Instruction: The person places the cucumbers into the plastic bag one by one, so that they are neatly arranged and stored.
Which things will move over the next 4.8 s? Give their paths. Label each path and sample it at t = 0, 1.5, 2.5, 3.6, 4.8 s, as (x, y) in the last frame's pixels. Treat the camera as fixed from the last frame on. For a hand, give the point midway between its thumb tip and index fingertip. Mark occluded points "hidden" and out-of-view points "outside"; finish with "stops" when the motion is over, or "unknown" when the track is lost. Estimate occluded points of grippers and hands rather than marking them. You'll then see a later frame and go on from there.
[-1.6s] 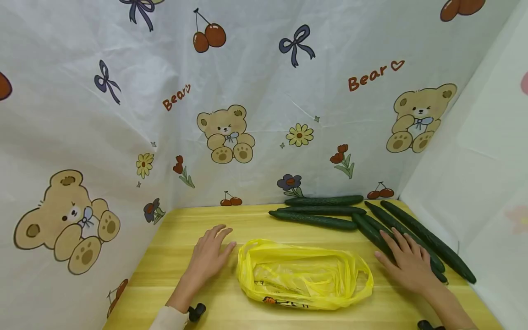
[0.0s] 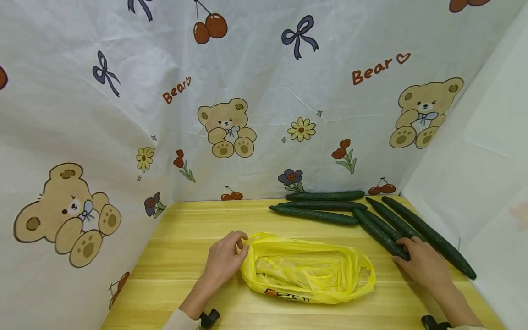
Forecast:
yellow plastic bag: (306, 270) (296, 262) (291, 256) stops
dark green cucumber: (383, 237) (386, 232) (391, 231) (359, 228) (311, 240)
left hand: (252, 245) (239, 235) (238, 230) stops
right hand: (400, 252) (405, 242) (410, 238) (379, 235) (330, 242)

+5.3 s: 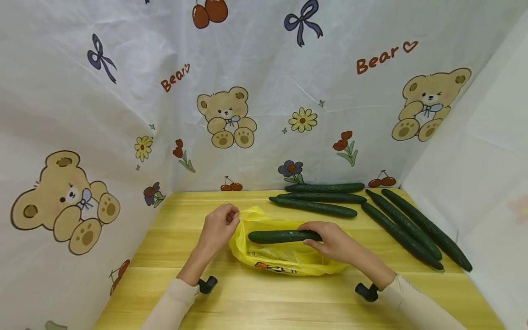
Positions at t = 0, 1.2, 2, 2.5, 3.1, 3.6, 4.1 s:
right hand: (305, 237) (297, 225) (313, 218) (340, 210) (342, 211) (342, 210) (341, 206)

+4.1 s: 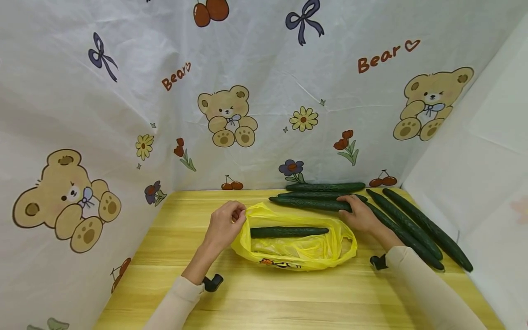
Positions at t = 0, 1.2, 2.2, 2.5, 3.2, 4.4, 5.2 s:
long dark green cucumber: (314, 204) (315, 203) (330, 205) (338, 207) (352, 210) (332, 225) (303, 230)
right hand: (342, 206) (343, 204) (362, 207) (371, 207) (389, 213) (371, 222) (337, 226)

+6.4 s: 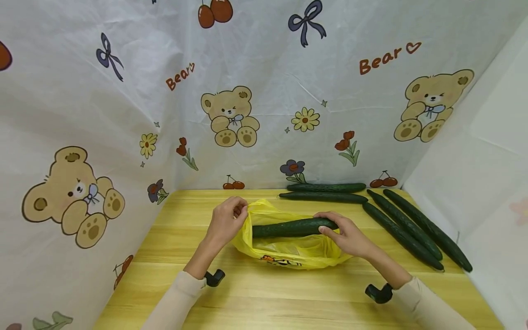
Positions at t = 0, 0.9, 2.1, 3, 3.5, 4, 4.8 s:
long dark green cucumber: (290, 228) (285, 237) (289, 240) stops
dark green cucumber: (402, 237) (402, 237) (402, 237) (402, 237) (401, 235) (402, 235) (399, 222)
right hand: (319, 223) (314, 235) (337, 230) (406, 236) (411, 241) (409, 239) (414, 227)

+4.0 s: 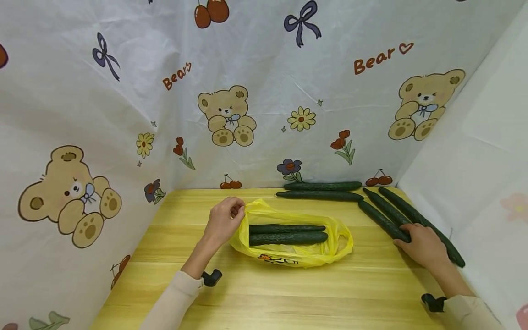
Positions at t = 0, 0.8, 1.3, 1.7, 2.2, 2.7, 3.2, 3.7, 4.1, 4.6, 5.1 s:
dark green cucumber: (396, 232) (394, 219) (388, 212) (384, 208) (376, 206) (366, 207) (354, 211) (343, 216) (333, 220) (311, 229) (288, 236)
right hand: (404, 236) (408, 224) (404, 219) (401, 215) (394, 213) (385, 214) (375, 217) (363, 219) (352, 223) (332, 228) (307, 233)

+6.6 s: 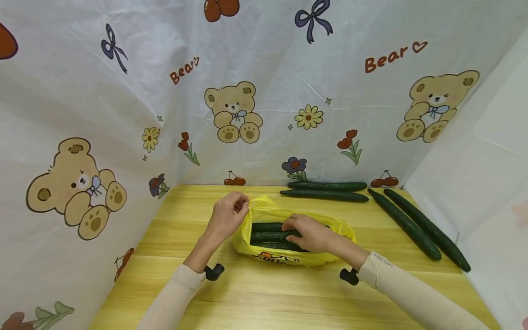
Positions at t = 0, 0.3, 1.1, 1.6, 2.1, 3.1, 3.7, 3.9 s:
left hand: (252, 204) (252, 204) (252, 205) (253, 206) (254, 207) (263, 214) (259, 209) (259, 204)
right hand: (288, 237) (294, 235) (353, 227) (403, 228) (423, 231) stops

